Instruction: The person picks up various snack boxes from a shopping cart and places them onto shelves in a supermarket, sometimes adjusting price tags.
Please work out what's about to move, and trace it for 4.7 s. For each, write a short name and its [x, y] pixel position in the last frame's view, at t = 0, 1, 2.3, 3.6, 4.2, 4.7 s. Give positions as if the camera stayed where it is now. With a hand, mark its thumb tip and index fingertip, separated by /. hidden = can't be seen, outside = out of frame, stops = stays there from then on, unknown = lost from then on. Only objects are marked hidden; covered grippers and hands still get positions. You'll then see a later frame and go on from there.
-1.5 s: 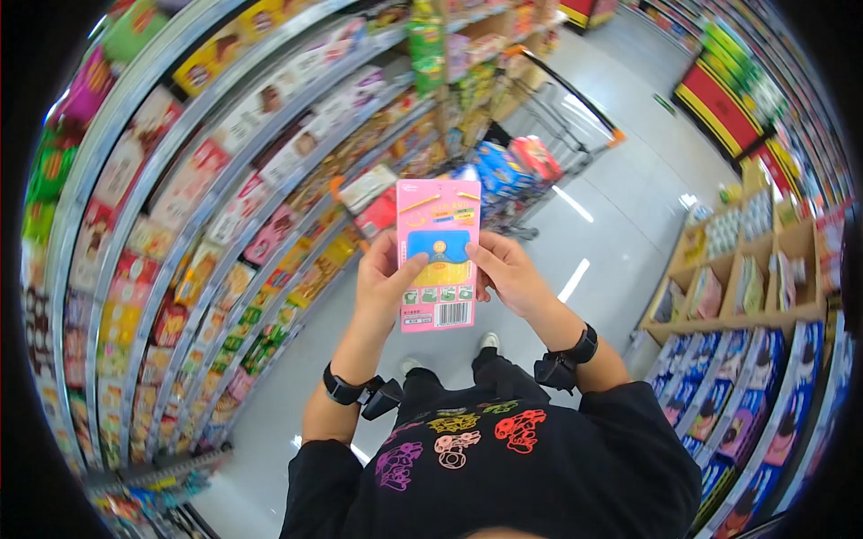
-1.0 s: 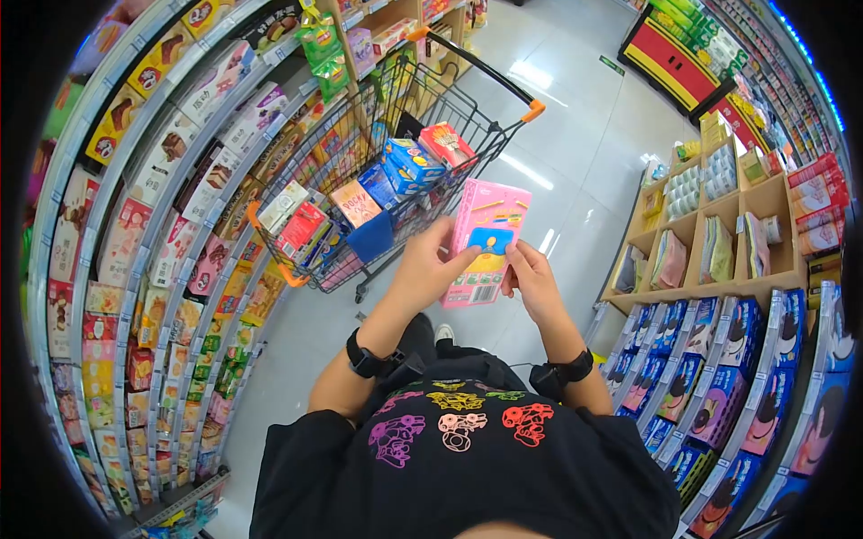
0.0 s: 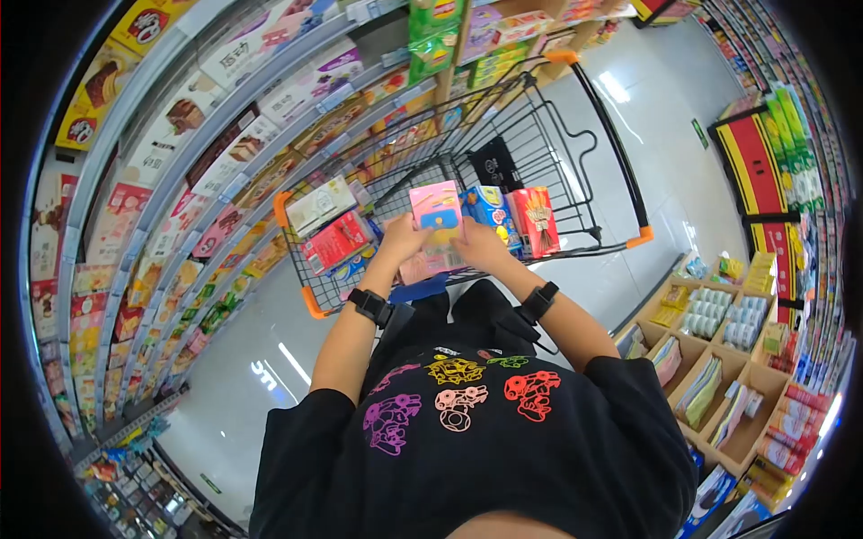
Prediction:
pink snack box: [437, 226] [408, 239] [583, 205] stops
blue SpongeBob snack box: [491, 216] [491, 216] [488, 222] [463, 177] [413, 367] [428, 382]
shopping cart with orange corners: [452, 189] [452, 189] [452, 189] [551, 215] [581, 250] [603, 258]
left hand: [433, 232]/[421, 224] [400, 245]/[388, 234] [499, 219]/[467, 205] [436, 234]/[444, 193] [389, 469]/[372, 423] [413, 478]/[383, 439]
right hand: [452, 240]/[465, 230] [429, 250]/[431, 244] [612, 151]/[627, 131] [564, 267]/[566, 248] [545, 318]/[545, 302] [556, 310]/[560, 296]

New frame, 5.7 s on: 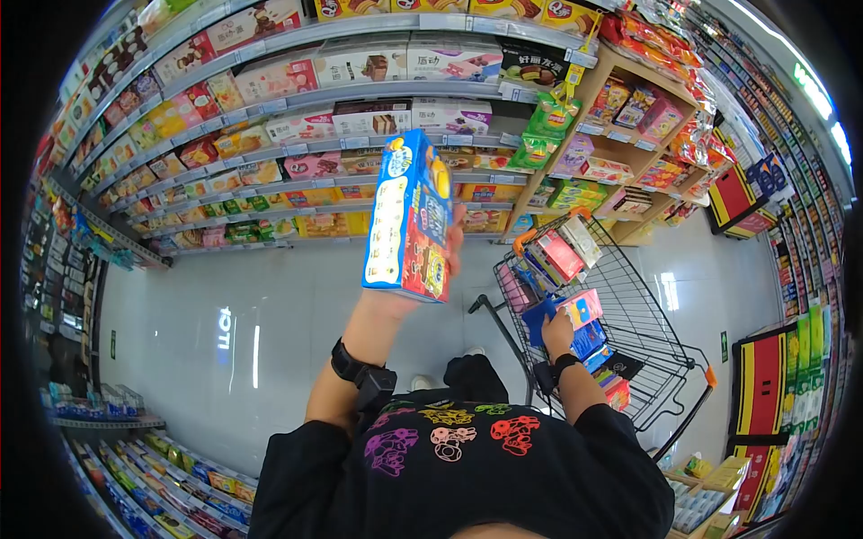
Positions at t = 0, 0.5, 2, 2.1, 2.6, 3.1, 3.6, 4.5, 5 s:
blue SpongeBob snack box: [409, 216] [503, 164] [594, 168] [585, 182] [583, 201] [602, 188] [590, 186] [598, 196] [587, 194]
left hand: [394, 214]/[441, 198] [505, 156]/[541, 158] [556, 173]/[544, 121] [595, 163]/[574, 91] [562, 278]/[617, 150] [612, 153]/[583, 77] [567, 159]/[550, 132] [578, 158]/[570, 140] [566, 157]/[560, 144]
right hand: [547, 316]/[560, 312] [541, 268]/[544, 268] [620, 212]/[633, 183] [620, 212]/[636, 184] [618, 227]/[633, 202] [625, 231]/[640, 228] [603, 239]/[610, 242] [612, 247]/[617, 248] [600, 245]/[610, 241]

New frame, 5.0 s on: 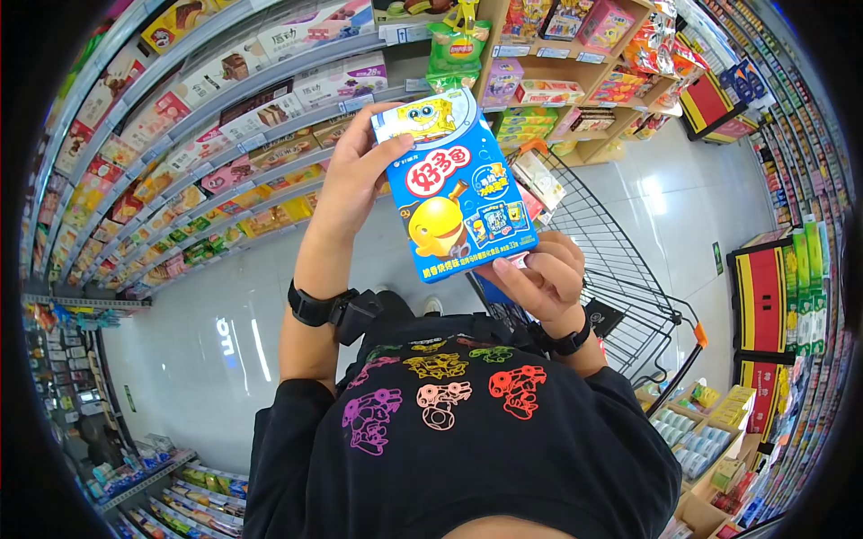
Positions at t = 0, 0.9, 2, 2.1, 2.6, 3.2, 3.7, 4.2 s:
blue SpongeBob snack box: [453, 185] [419, 120] [258, 46] [257, 49] [253, 66] [270, 89] [246, 45] hidden
left hand: [409, 134]/[407, 111] [388, 84]/[392, 71] [239, 63]/[247, 49] [240, 66]/[253, 54] [242, 71]/[281, 58] [269, 84]/[293, 76] [232, 48]/[251, 38] unknown
right hand: [491, 254]/[491, 264] [437, 194]/[477, 151] [259, 106]/[304, 45] [244, 110]/[288, 40] [241, 122]/[273, 33] [262, 108]/[287, 38] [244, 62]/[276, 0] unknown

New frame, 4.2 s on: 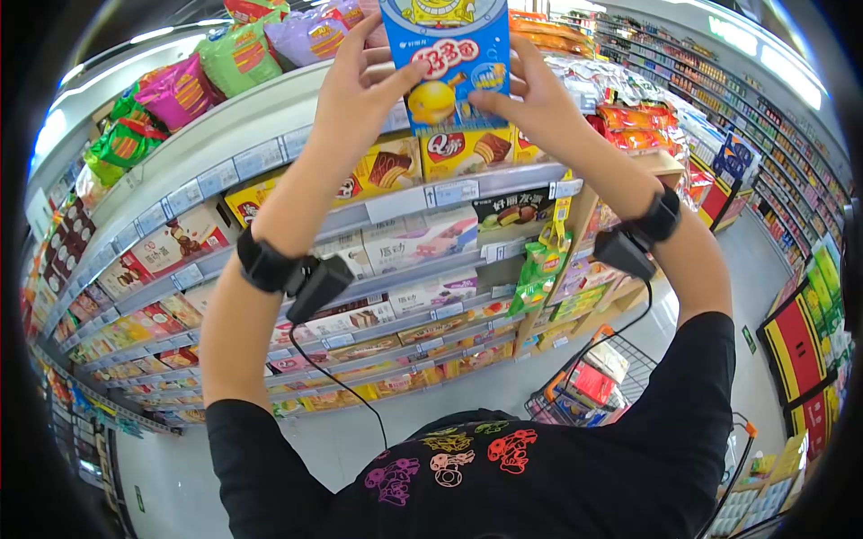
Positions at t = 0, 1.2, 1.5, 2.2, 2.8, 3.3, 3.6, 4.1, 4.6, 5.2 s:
blue SpongeBob snack box: [448, 57] [436, 43] stops
red Pocky box: [667, 489] [667, 489] [667, 489] [667, 489] [667, 489] [667, 489] [667, 489] [667, 489] [667, 486] [692, 466]
left hand: [419, 66]/[376, 22] [428, 55]/[414, 30] [433, 54]/[419, 36] [416, 45]/[398, 33] [551, 270]/[558, 241] [596, 425]/[599, 405] [624, 434]/[626, 423] [647, 463]/[645, 455] [650, 497]/[648, 498] [678, 482]/[680, 469]
right hand: [471, 97]/[490, 41] [452, 45]/[453, 39] [450, 48]/[452, 37] [480, 52]/[487, 36] [552, 357]/[551, 341] [622, 447]/[628, 443] [645, 452]/[650, 453] [664, 469]/[666, 468] [667, 492]/[676, 495] [680, 484]/[693, 477]

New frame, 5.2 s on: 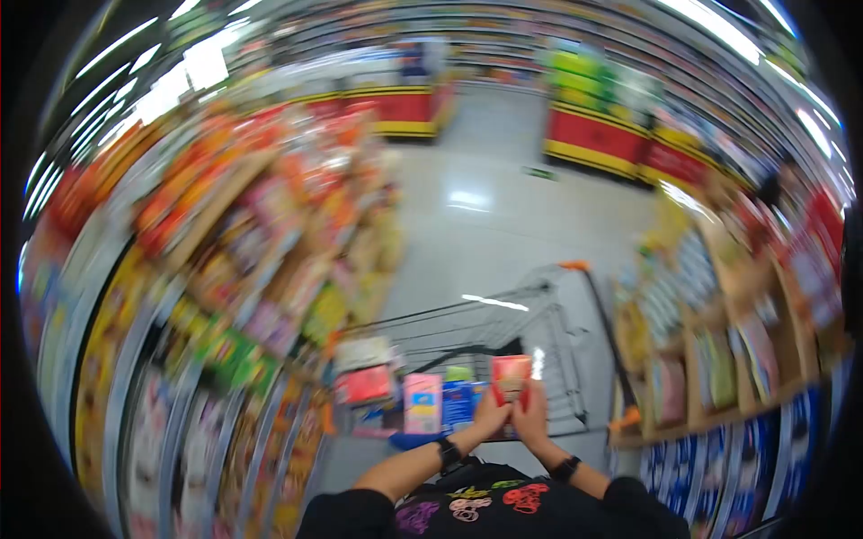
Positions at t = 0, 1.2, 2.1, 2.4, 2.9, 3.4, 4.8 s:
red Pocky box: [511, 377] outside outside outside [221, 508] [173, 500] [111, 482]
left hand: [511, 403]/[502, 389] outside outside outside [203, 508]/[210, 508] [160, 501]/[167, 505] [121, 508]/[121, 483]
right hand: [517, 402]/[528, 382] outside outside [238, 532]/outside [209, 479]/[206, 511] [161, 476]/[161, 502] [114, 483]/[107, 459]

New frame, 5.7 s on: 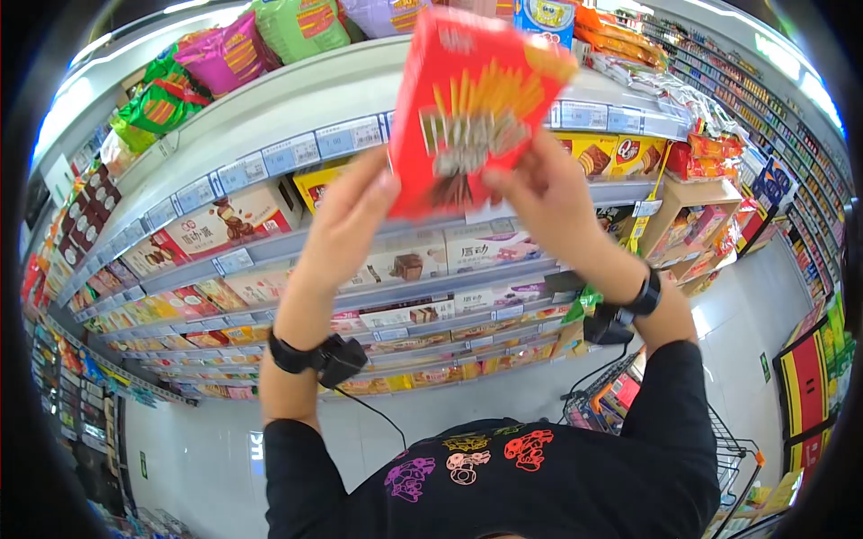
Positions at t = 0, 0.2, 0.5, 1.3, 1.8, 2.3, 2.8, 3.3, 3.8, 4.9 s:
red Pocky box: [469, 115] [445, 31] [417, 15] [414, 69] [410, 75] [408, 74] [411, 72] [492, 104] hidden hidden
left hand: [395, 178]/[406, 146] [386, 60]/[387, 48] [386, 36]/[379, 28] [395, 94]/[385, 69] [390, 92]/[390, 72] [382, 81]/[389, 69] [388, 73]/[393, 67] [503, 158]/[513, 131] [644, 456]/[654, 448] [669, 480]/[657, 491]
right hand: [484, 173]/[491, 129] [468, 68]/[473, 42] [437, 32]/[444, 18] [416, 77]/[418, 71] [420, 92]/[435, 82] [421, 91]/[429, 72] [426, 85]/[431, 69] [575, 254]/[571, 231] [642, 481]/[641, 471] [658, 483]/[659, 488]

